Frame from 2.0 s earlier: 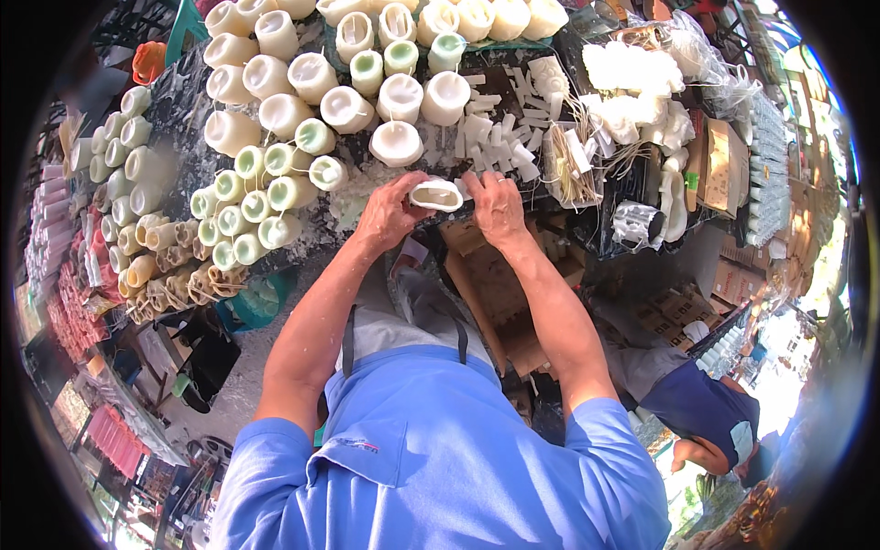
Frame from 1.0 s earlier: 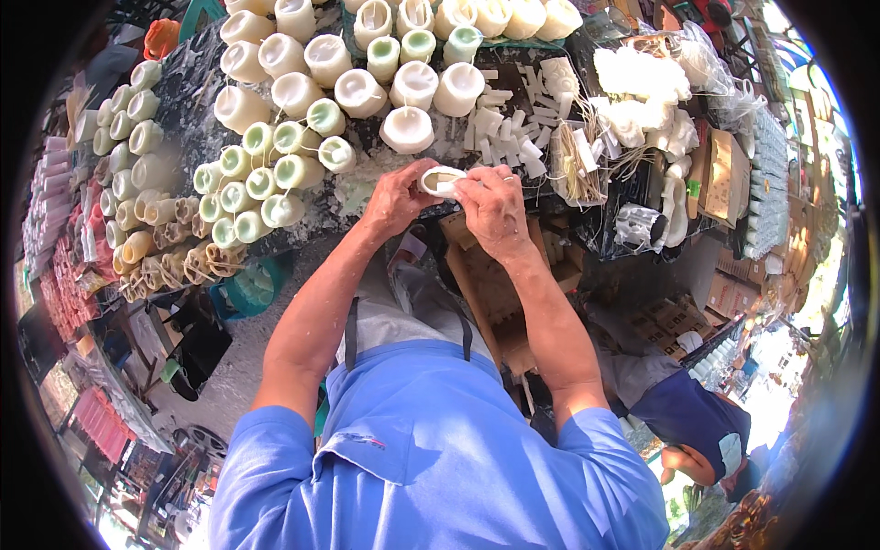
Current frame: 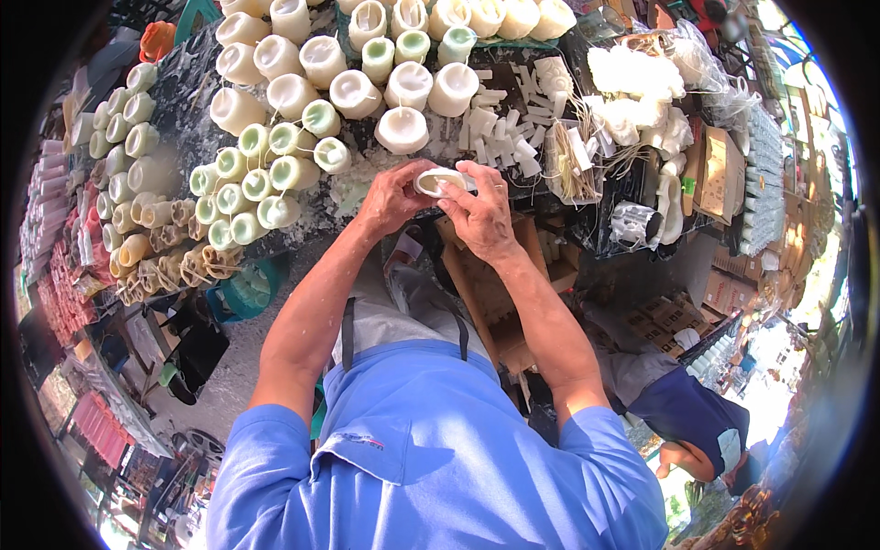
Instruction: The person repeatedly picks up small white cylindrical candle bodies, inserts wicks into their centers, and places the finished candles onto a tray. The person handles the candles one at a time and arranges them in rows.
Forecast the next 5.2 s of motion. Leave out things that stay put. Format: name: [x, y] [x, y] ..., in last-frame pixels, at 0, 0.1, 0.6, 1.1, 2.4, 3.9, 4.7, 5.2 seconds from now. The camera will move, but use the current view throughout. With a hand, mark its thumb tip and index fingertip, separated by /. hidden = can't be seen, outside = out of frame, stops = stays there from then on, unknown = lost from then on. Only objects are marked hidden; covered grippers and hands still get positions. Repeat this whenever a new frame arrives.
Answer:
short white wax piece: [444, 184] [447, 179] [454, 180] [460, 177] [459, 177] [486, 162] [452, 184] hidden
right hand: [443, 207]/[444, 184] [443, 206]/[445, 184] [446, 201]/[452, 176] [448, 200]/[455, 175] [454, 186]/[460, 176] [492, 173]/[495, 164] [445, 209]/[446, 189] [444, 210]/[444, 186]

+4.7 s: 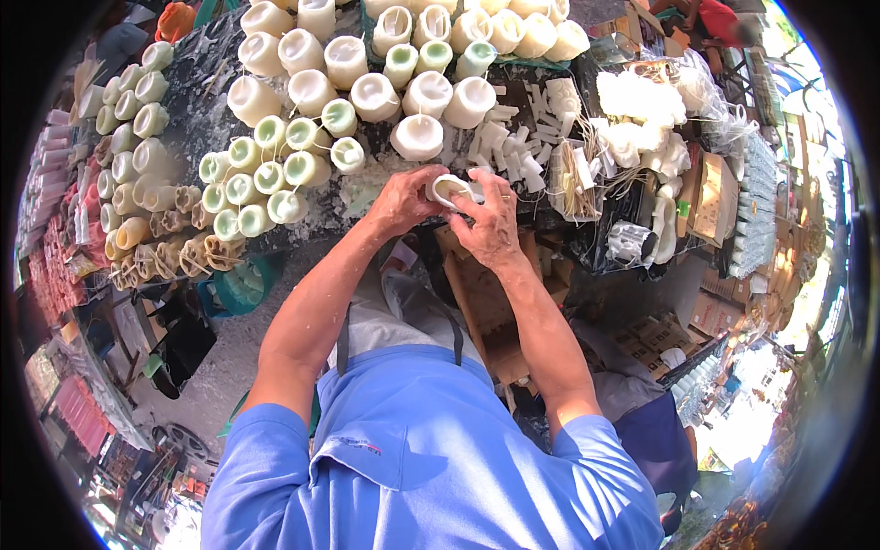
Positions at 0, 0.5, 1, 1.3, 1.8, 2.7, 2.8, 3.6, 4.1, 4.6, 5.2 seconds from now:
long white wax stick: hidden hidden hidden hidden hidden hidden hidden hidden [473, 177] [401, 225] [408, 219]
left hand: [447, 209]/[447, 172] [446, 207]/[446, 170] [446, 204]/[448, 168] [448, 206]/[447, 171] [446, 211]/[449, 167] [435, 208]/[441, 168] [430, 212]/[436, 169] [422, 220]/[422, 180] [433, 220]/[426, 200] [403, 228]/[407, 222] [409, 230]/[414, 232]
right hand: [452, 218]/[454, 198] [451, 218]/[453, 195] [447, 219]/[452, 198] [443, 220]/[450, 197] [460, 208]/[470, 180] [460, 207]/[480, 173] [489, 182]/[498, 171] [466, 154]/[481, 158] [487, 197]/[477, 192] [490, 198]/[492, 191] [518, 117]/[534, 104]

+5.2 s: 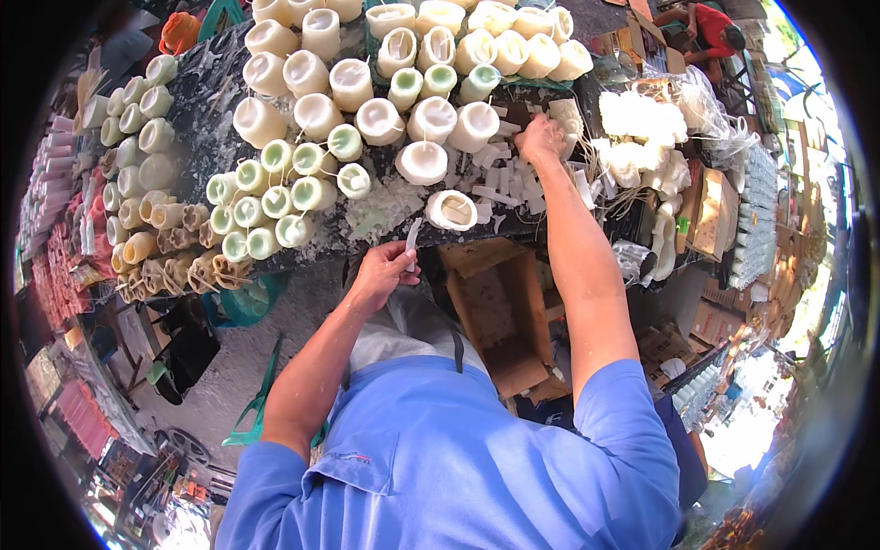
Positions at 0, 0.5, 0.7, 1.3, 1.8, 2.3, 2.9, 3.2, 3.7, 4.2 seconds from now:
long white wax stick: [413, 239] [438, 233] [451, 217] [452, 218] [461, 211] [461, 213] [470, 219] [467, 219] [428, 239] hidden
dark metal scraper plate: [520, 110] [541, 119] [582, 137] [479, 273] [481, 262] [479, 263] [473, 262] [470, 263] [503, 288] [424, 240]
left hand: [413, 251]/[418, 252] [413, 243]/[416, 224] [428, 226]/[433, 208] [434, 225]/[444, 195] [438, 223]/[440, 184] [451, 224]/[447, 196] [454, 225]/[468, 215] [452, 223]/[465, 217] [416, 256]/[413, 244] [403, 245]/[408, 235]
right hand: [520, 136]/[536, 123] [539, 126]/[548, 125] [589, 148]/[595, 147] [474, 228]/[470, 226] [483, 219]/[478, 219] [477, 220]/[472, 219] [474, 222]/[468, 221] [473, 223]/[466, 221] [508, 285]/[511, 265] [436, 258]/[431, 237]

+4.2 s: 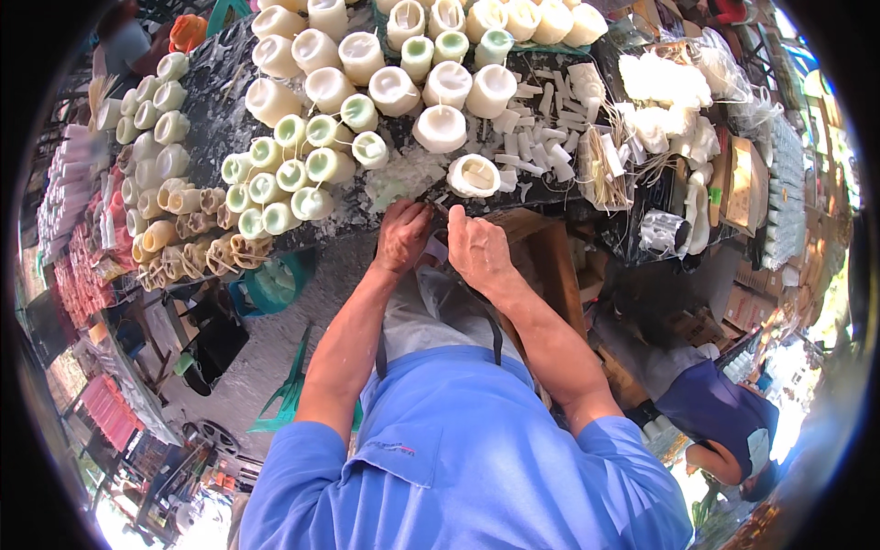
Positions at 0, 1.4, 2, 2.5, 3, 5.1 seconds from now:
long white wax stick: hidden [411, 218] [462, 233] [518, 178] [482, 173] [472, 181]
dark metal scraper plate: [448, 213] [531, 191] [558, 119] stops
left hand: [426, 219]/[431, 208] [408, 214]/[404, 197] [454, 228]/[450, 214] [454, 216]/[437, 179] [470, 205]/[457, 157] [455, 192]/[458, 179]
right hand: [462, 231]/[455, 207] [537, 206]/[545, 203] [465, 251]/[471, 227] [527, 193]/[529, 182] [497, 181]/[503, 179] [488, 186]/[486, 176]

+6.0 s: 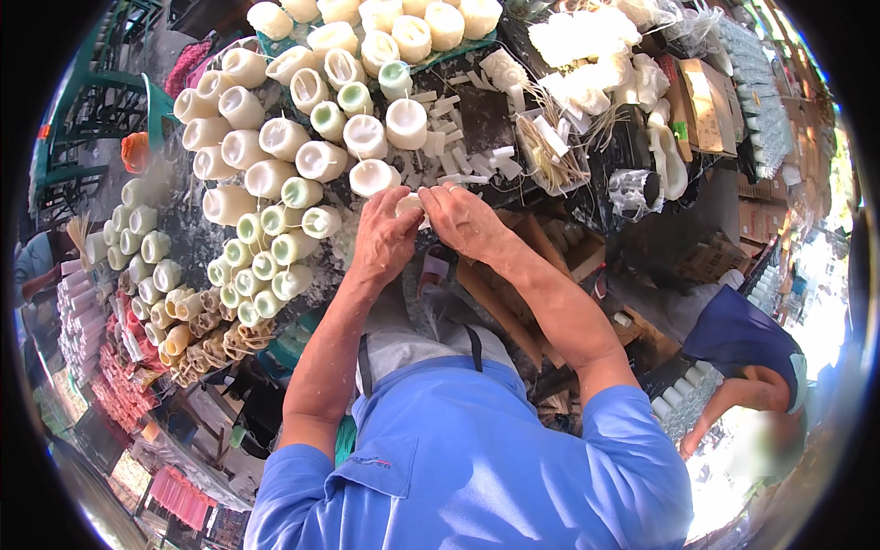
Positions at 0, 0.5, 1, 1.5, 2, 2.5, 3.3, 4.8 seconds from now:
oval white candle mold: [411, 208] [420, 212] [420, 210] [429, 204] [422, 204] [421, 206] stops
small white wax strip: hidden hidden hidden hidden hidden hidden [442, 260] [424, 276]
left hand: [414, 219]/[418, 209] [408, 223]/[403, 198] [416, 239]/[391, 198] [421, 225]/[403, 191] [415, 227]/[395, 194] [413, 214]/[414, 206] [437, 268]/[431, 256] [411, 271]/[411, 271]
right hand: [436, 215]/[430, 197] [445, 228]/[450, 197] [444, 234]/[443, 190] [441, 222]/[433, 187] [448, 222]/[441, 181] [481, 189]/[485, 179] [452, 263]/[451, 251] [434, 281]/[433, 273]

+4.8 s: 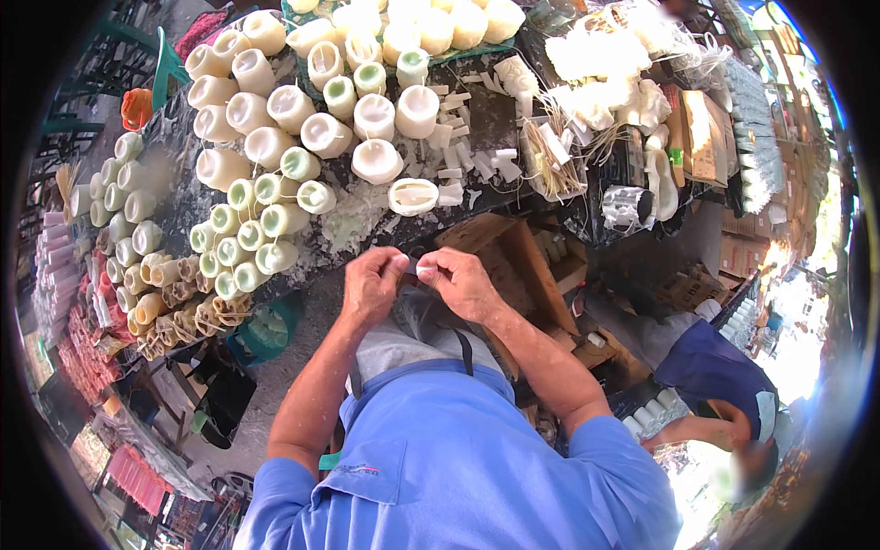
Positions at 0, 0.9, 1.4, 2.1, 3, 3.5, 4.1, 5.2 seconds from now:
oval white candle mold: [413, 197] [413, 197] [413, 197] [413, 197] [416, 197] [418, 200] [406, 112] [322, 14]
small white wax strip: [414, 267] [414, 203] [415, 204] [414, 204] [416, 201] [417, 206] hidden hidden
left hand: [401, 261]/[400, 261] [405, 219]/[405, 208] [406, 219]/[406, 210] [405, 218]/[402, 201] [408, 221]/[383, 190] [410, 224]/[397, 185] [402, 152]/[385, 82] [309, 29]/[311, 15]
right hand: [424, 273]/[423, 265] [427, 207]/[422, 198] [428, 213]/[424, 206] [421, 225]/[413, 207] [432, 226]/[446, 182] [419, 217]/[423, 182] [419, 144]/[424, 91] [333, 20]/[320, 7]

